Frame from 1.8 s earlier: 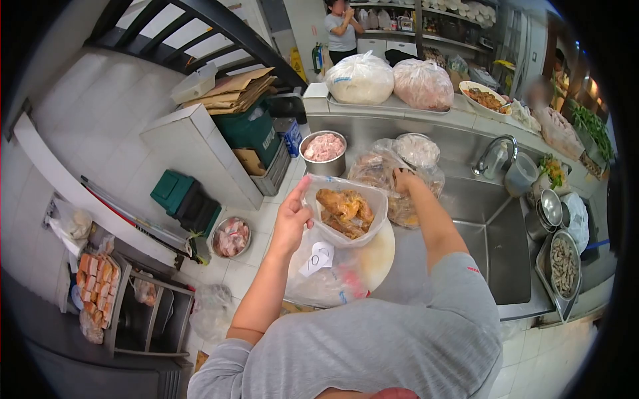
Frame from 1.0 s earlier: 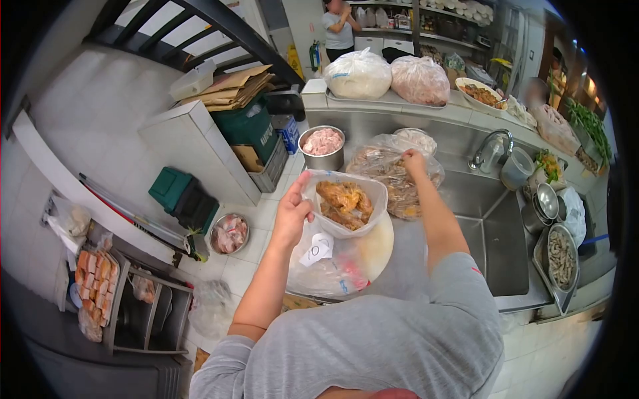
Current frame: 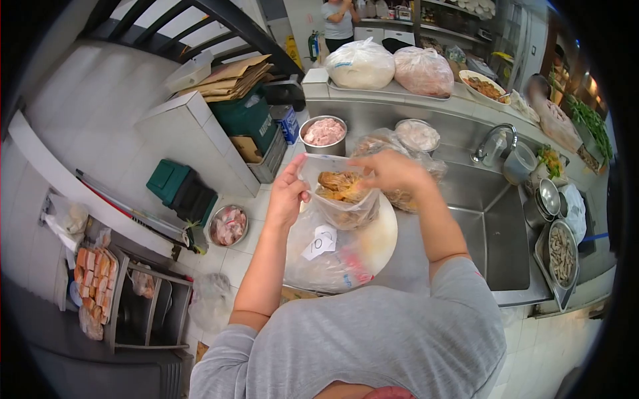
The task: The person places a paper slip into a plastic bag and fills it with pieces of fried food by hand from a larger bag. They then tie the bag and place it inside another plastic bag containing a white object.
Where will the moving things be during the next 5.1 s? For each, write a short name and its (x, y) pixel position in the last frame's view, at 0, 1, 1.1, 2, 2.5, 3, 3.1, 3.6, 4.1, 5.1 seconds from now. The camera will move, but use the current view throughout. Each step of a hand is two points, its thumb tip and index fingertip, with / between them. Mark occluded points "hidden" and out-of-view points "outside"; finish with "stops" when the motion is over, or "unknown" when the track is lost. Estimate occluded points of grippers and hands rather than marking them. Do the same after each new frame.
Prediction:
bunch of wrapped fried food: hidden hidden hidden hidden hidden (414, 134) (399, 136) (332, 184) (341, 179) (340, 177)
left hand: (305, 185)/(303, 156) (313, 187)/(310, 157) (314, 187)/(310, 157) (308, 193)/(304, 162) (306, 196)/(302, 164) (312, 190)/(310, 158) (313, 188)/(311, 157) (303, 182)/(300, 155) (317, 182)/(318, 153) (317, 174)/(317, 147)
right hand: (362, 186)/(352, 164) (389, 169)/(391, 159) (390, 169)/(391, 159) (392, 160)/(394, 161) (393, 155)/(399, 155) (432, 140)/(422, 135) (424, 142)/(410, 134) (351, 196)/(341, 180) (361, 191)/(363, 171) (348, 184)/(339, 163)

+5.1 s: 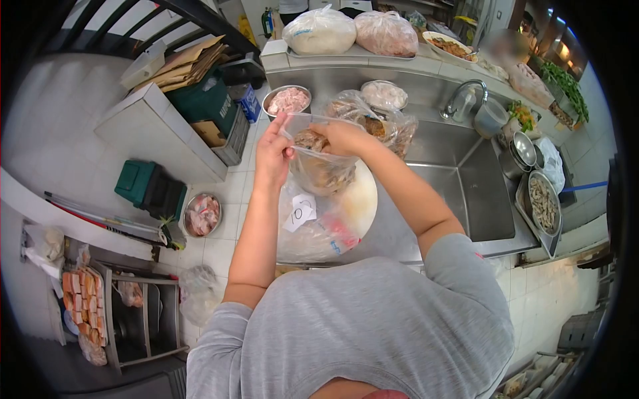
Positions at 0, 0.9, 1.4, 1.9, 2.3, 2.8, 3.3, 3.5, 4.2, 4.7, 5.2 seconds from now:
clear zip bag of fried food: (321, 162) (321, 149) (324, 158) (313, 167) (317, 165) (320, 167) (323, 173) (324, 172) (325, 178) (323, 179) (323, 184)
bunch of wrapped fried food: (313, 141) (314, 149) (316, 153) (310, 155) (414, 140) (387, 203) (392, 220) stops
bunch of wrapped fried food: hidden hidden hidden hidden hidden hidden hidden hidden hidden (311, 167) (315, 183)
left hand: (289, 139)/(285, 113) (295, 163)/(290, 130) (296, 176)/(302, 143) (285, 166)/(288, 134) (278, 173)/(279, 138) (282, 176)/(282, 141) (294, 180)/(293, 142) (298, 180)/(297, 142) (291, 175)/(298, 144) (294, 179)/(294, 142) (291, 188)/(294, 151)
right hand: (322, 148)/(309, 128) (305, 169)/(300, 158) (314, 173)/(307, 155) (324, 160)/(328, 136) (424, 139)/(426, 128) (380, 197)/(391, 183) (309, 167)/(313, 146) (311, 178)/(312, 146) (315, 187)/(313, 151) (319, 187)/(306, 158) (320, 181)/(310, 167)

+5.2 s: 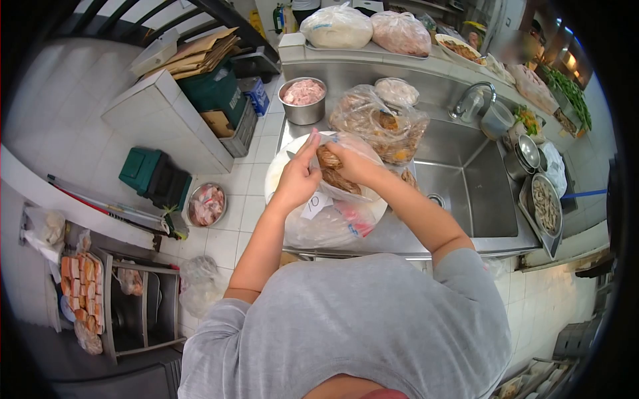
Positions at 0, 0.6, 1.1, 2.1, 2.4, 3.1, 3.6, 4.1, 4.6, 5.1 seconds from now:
bunch of wrapped fried food: (334, 168) (440, 133) (400, 175) (408, 175) (407, 176) (414, 179) (415, 176) (402, 180) stops
left hand: (313, 169)/(318, 133) (312, 187)/(319, 147) (308, 188)/(312, 147) (316, 182)/(319, 140) stops
right hand: (339, 166)/(330, 152) (437, 135)/(451, 121) (396, 154)/(401, 150) (425, 159)/(414, 164) (420, 165)/(411, 172) (431, 175)/(425, 170) (432, 175)/(426, 168) (407, 174)/(411, 165) (556, 228)/(558, 139) unknown

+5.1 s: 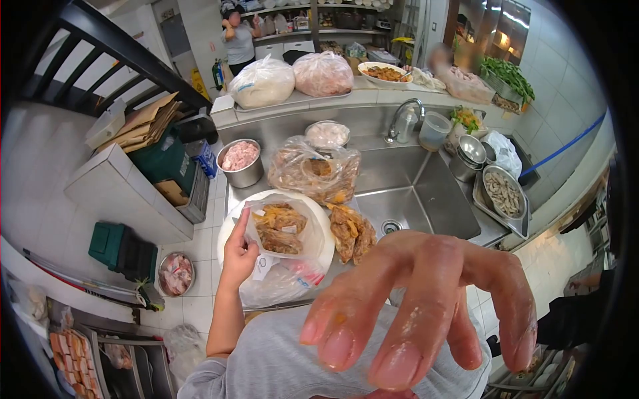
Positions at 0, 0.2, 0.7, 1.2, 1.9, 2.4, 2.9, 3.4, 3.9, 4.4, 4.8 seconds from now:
clear zip bag of fried food: (286, 228) (283, 228) (282, 228) (282, 227) (277, 235) (275, 238) (272, 240) (272, 235) (274, 233) (270, 224) (271, 225)
bunch of wrapped fried food: hidden hidden hidden hidden (266, 232) (266, 231) (274, 233) (318, 200) (273, 217) (265, 224) (268, 225)
left hand: (254, 246)/(247, 210) (252, 247)/(245, 210) (253, 247)/(246, 210) (255, 249)/(247, 212) (256, 253)/(247, 217) (254, 255)/(248, 219) (249, 252)/(242, 216) (254, 253)/(247, 214) (246, 241)/(239, 203) stops
right hand: (477, 362)/(526, 349) (459, 337)/(507, 307) (457, 338)/(502, 302) (272, 238)/(269, 225) (274, 247)/(268, 227) (274, 240)/(266, 219) (287, 245)/(283, 218) (338, 217)/(342, 179) (293, 232)/(284, 198) (286, 229)/(283, 218) (338, 237)/(345, 204)

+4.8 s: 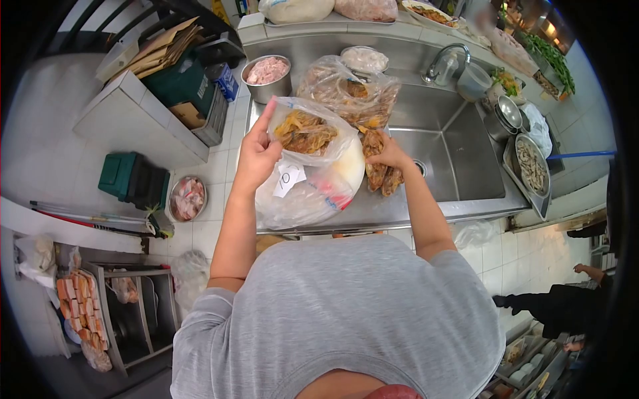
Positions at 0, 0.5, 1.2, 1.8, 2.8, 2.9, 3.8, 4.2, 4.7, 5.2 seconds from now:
clear zip bag of fried food: (308, 133) (310, 131) (311, 132) (295, 122) (307, 121) stops
bunch of wrapped fried food: (383, 177) (383, 177) (383, 177) (383, 177) (383, 177) (383, 177) (383, 177) (383, 177) (383, 177) (389, 157)
bunch of wrapped fried food: (376, 146) (379, 147) (337, 97) (293, 121) hidden hidden hidden hidden hidden hidden
left hand: (278, 144)/(272, 101) (277, 144)/(274, 101) (279, 122)/(274, 84) (259, 108)/(256, 79) (267, 118)/(260, 83) (268, 118)/(260, 83) (264, 122)/(257, 89) (267, 121)/(259, 86) (263, 136)/(261, 104) (266, 133)/(264, 101)
right hand: (368, 162)/(379, 130) (381, 145)/(386, 132) (356, 95)/(337, 72) (290, 119)/(285, 106) unknown

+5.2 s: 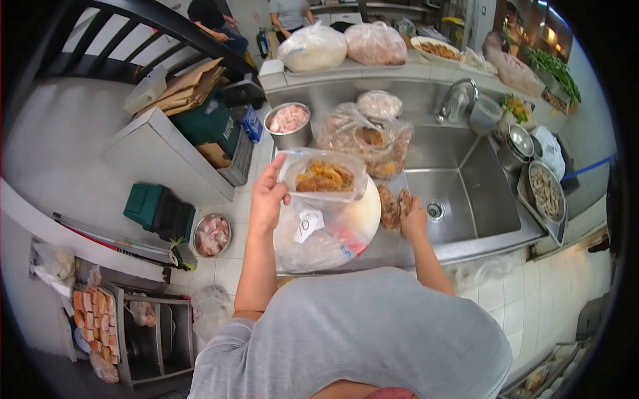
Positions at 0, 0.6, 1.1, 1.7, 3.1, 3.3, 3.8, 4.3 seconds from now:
clear zip bag of fried food: (323, 179) (326, 180) (326, 179) (328, 177) (326, 170) stops
bunch of wrapped fried food: (395, 209) (393, 196) (390, 196) (299, 164) hidden hidden hidden hidden
left hand: (286, 187)/(283, 156) (293, 188)/(288, 157) (294, 179)/(289, 148) (295, 164)/(294, 134) (283, 157)/(283, 130) (288, 154)/(287, 128) stops
right hand: (406, 211)/(414, 196) (381, 206)/(392, 186) (404, 189)/(402, 173) (327, 169)/(309, 149) (349, 142)/(342, 122) (372, 110)/(374, 109) (374, 141)/(378, 140) (384, 104)/(379, 97)

